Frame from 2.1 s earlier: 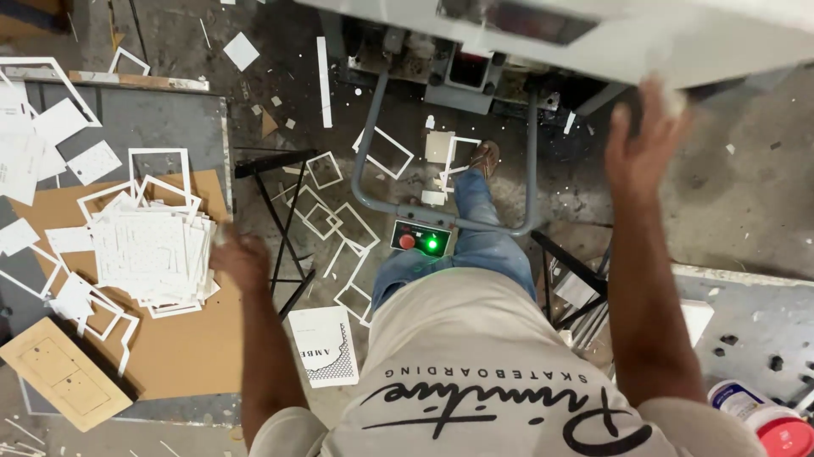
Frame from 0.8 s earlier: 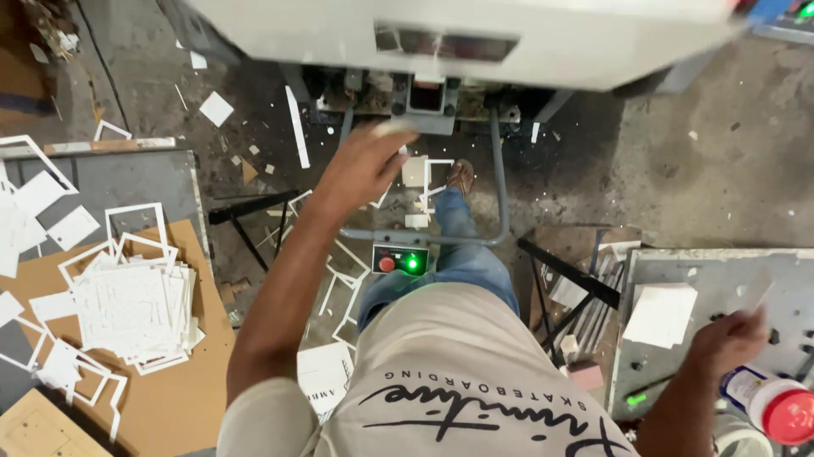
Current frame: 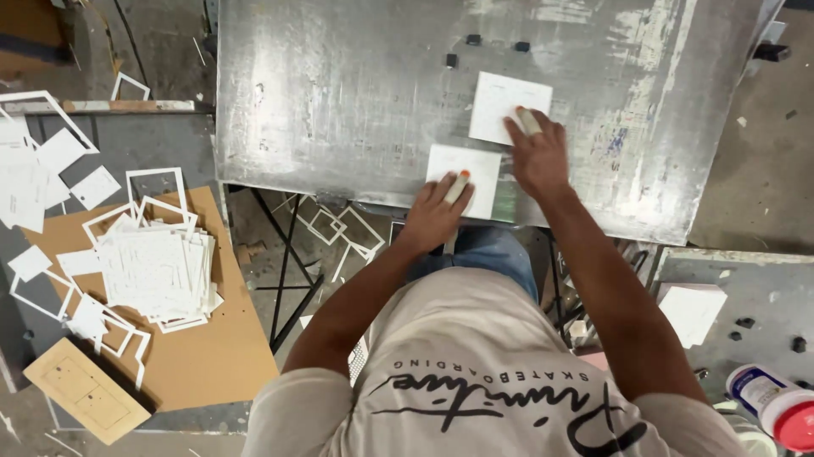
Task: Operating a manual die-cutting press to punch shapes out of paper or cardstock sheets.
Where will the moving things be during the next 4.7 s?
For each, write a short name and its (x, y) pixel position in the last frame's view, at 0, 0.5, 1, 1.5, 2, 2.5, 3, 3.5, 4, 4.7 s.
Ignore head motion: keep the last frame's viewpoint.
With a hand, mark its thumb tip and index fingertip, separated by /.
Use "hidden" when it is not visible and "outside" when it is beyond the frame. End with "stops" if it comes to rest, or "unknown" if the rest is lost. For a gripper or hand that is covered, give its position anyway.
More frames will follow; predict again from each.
white card sheet: (463, 179) (307, 177) (150, 272) (145, 274) (145, 274) (145, 274) (145, 274) (145, 274) (145, 274) hidden
white card sheet: (510, 109) (479, 88) (483, 62) hidden hidden hidden (521, 25) (487, 137) (379, 191) (137, 268)
white card sheet: hidden hidden hidden hidden (683, 324) (671, 320) (813, 222) (574, 120) (486, 86) (496, 13)
left hand: (467, 230)/(469, 184) (300, 206)/(309, 180) (185, 271)/(127, 275) (326, 252)/(312, 232) (349, 241)/(349, 224) (363, 236)/(364, 219) (523, 115)/(535, 71) (509, 206)/(492, 143) (369, 217)/(383, 189) (187, 259)/(128, 257)
right hand: (521, 145)/(511, 122) (495, 125)/(483, 99) (482, 79)/(498, 38) (604, 182)/(637, 158) (664, 329)/(657, 337) (662, 333)/(672, 334) (788, 274)/(789, 261) (586, 149)/(575, 125) (493, 121)/(482, 100) (501, 37)/outside

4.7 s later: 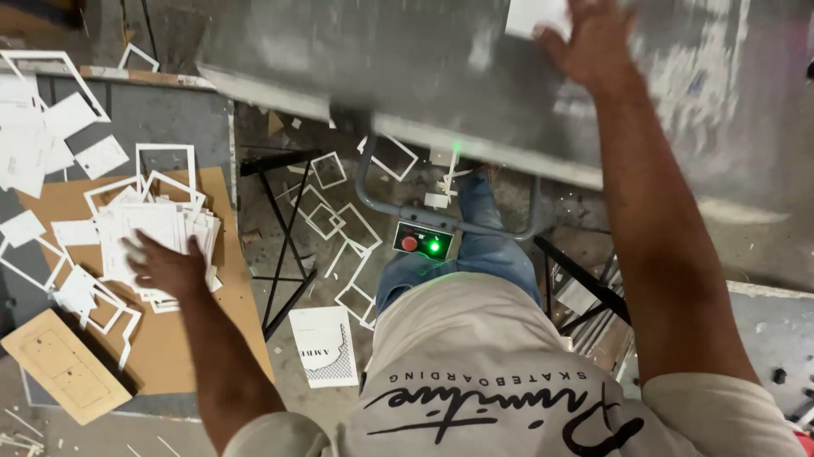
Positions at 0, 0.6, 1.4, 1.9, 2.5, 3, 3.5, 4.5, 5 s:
white card sheet: (539, 15) hidden hidden (566, 40) (507, 170) (338, 173) (143, 241) (157, 246) (157, 246)
white card sheet: hidden (688, 338) (675, 343) outside (581, 130) (527, 88) (541, 42) hidden hidden
left hand: (195, 239)/(134, 232) (351, 248)/(348, 227) (371, 225)/(373, 205) (557, 114)/(579, 66) (509, 234)/(507, 176) (331, 202)/(335, 172) (194, 231)/(141, 220) (355, 229)/(357, 212) (381, 218)/(385, 200)
right hand: (543, 40)/outside (630, 300)/(694, 314) (687, 356)/(681, 363) (804, 291)/(812, 275) (572, 163)/(571, 134) (523, 127)/(516, 98) (521, 71)/(552, 24) (662, 336)/(663, 339) (664, 337)/(662, 344)

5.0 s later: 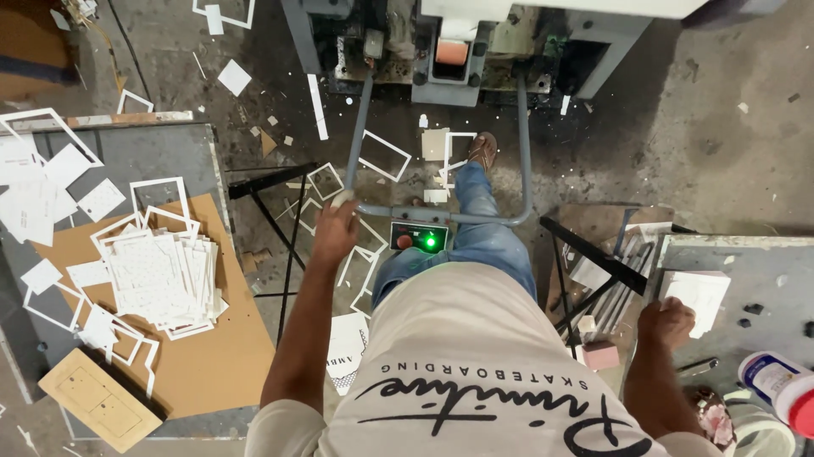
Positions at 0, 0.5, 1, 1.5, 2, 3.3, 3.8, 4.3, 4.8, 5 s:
white card sheet: hidden (490, 31) (474, 134) (318, 181) (120, 264) (136, 271) stops
white card sheet: (693, 301) (780, 243) (592, 94) (469, 72) (475, 43) hidden hidden (482, 86) (427, 189) (313, 186)
white card sheet: hidden hidden hidden hidden hidden (691, 304) (797, 271) (671, 131) (482, 88) (474, 76)
left hand: (357, 219)/(358, 201) (505, 103)/(512, 58) (489, 199)/(478, 143) (315, 211)/(325, 184) (187, 256)/(131, 255) (349, 242)/(346, 223) (405, 154)/(416, 134) (506, 155)/(488, 96) (416, 214)/(431, 190) (300, 214)/(306, 187)
right hand: (666, 303)/(666, 311) (784, 272)/(803, 264) (598, 126)/(593, 109) (466, 113)/(456, 88) (455, 81)/(478, 28) (661, 310)/(664, 312) (778, 295)/(798, 290) (667, 174)/(664, 151) (482, 126)/(473, 100) (473, 116)/(464, 86)

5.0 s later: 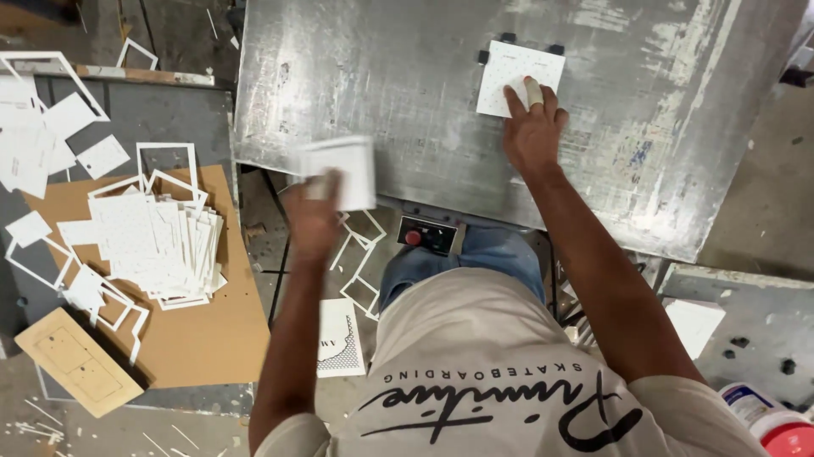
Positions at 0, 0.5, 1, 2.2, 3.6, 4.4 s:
white card sheet: (338, 174) (137, 235) (137, 235) (137, 235) (137, 235) hidden
white card sheet: (519, 81) (520, 59) hidden hidden (307, 172) (140, 242)
white card sheet: hidden hidden hidden (684, 337) (510, 87) hidden
left hand: (322, 200)/(332, 175) (229, 227)/(179, 217) (358, 252)/(346, 229) (406, 222)/(405, 207) (299, 205)/(298, 178) (310, 240)/(290, 220)
right hand: (511, 122)/(507, 91) (489, 93)/(523, 38) (654, 37)/outside (658, 342)/(659, 349) (510, 126)/(502, 103) (609, 48)/(655, 9)

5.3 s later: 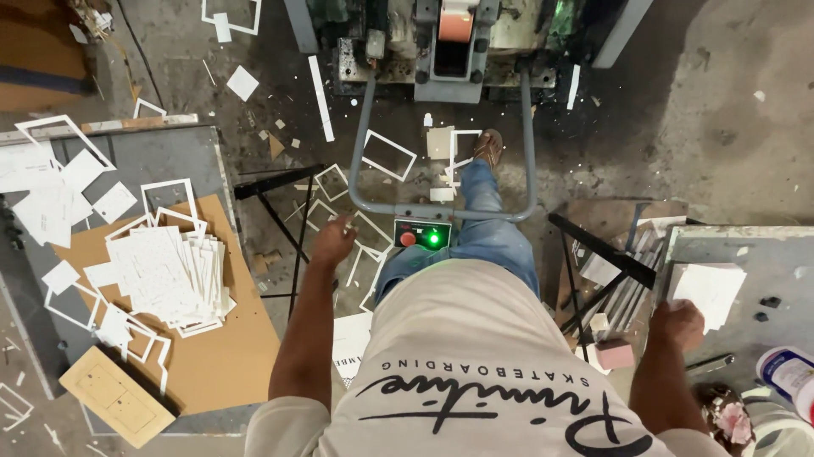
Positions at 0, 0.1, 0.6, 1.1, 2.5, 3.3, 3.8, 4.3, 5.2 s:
white card sheet: hidden hidden hidden (478, 69) (155, 273) stops
white card sheet: (706, 296) (703, 295) outside (644, 100) outside hidden hidden hidden (410, 179)
white card sheet: hidden hidden hidden hidden hidden (714, 291) (771, 306) outside (488, 82)
left hand: (357, 229)/(352, 216) (361, 229)/(356, 216) (441, 120)/(452, 95) (505, 136)/(481, 78) (238, 253)/(199, 245) (349, 243)/(346, 231) (364, 227)/(361, 211) (519, 68)/(526, 23) (400, 204)/(417, 182)
right hand: (666, 301)/(675, 309) (663, 299)/(676, 305) (813, 261)/outside (649, 141)/(648, 116) (485, 8)/outside (690, 294)/(691, 304) (772, 311)/(766, 321) outside (495, 120)/(481, 97)

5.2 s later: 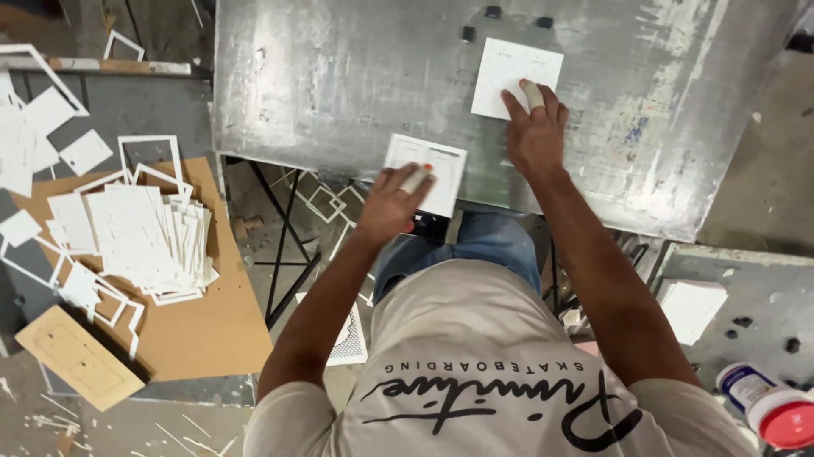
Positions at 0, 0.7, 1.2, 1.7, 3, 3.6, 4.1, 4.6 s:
white card sheet: (424, 174) (115, 229) (136, 238) (136, 238) (136, 238) (136, 238) hidden hidden
white card sheet: (516, 80) (510, 45) hidden hidden (516, 62) (440, 181) (119, 208) (109, 219)
white card sheet: hidden hidden hidden (701, 312) (785, 200) (512, 83) (506, 70) hidden
left hand: (407, 196)/(428, 176) (173, 241)/(111, 237) (330, 231)/(315, 212) (353, 230)/(351, 210) (538, 131)/(528, 68) (425, 208)/(445, 186) (141, 215)/(122, 205) (265, 233)/(239, 210)
right hand: (517, 122)/(506, 96) (490, 88)/(519, 35) (599, 129)/(646, 89) (657, 315)/(701, 322) (775, 248)/(776, 235) (519, 122)/(514, 96) (505, 113)/(508, 74) unknown

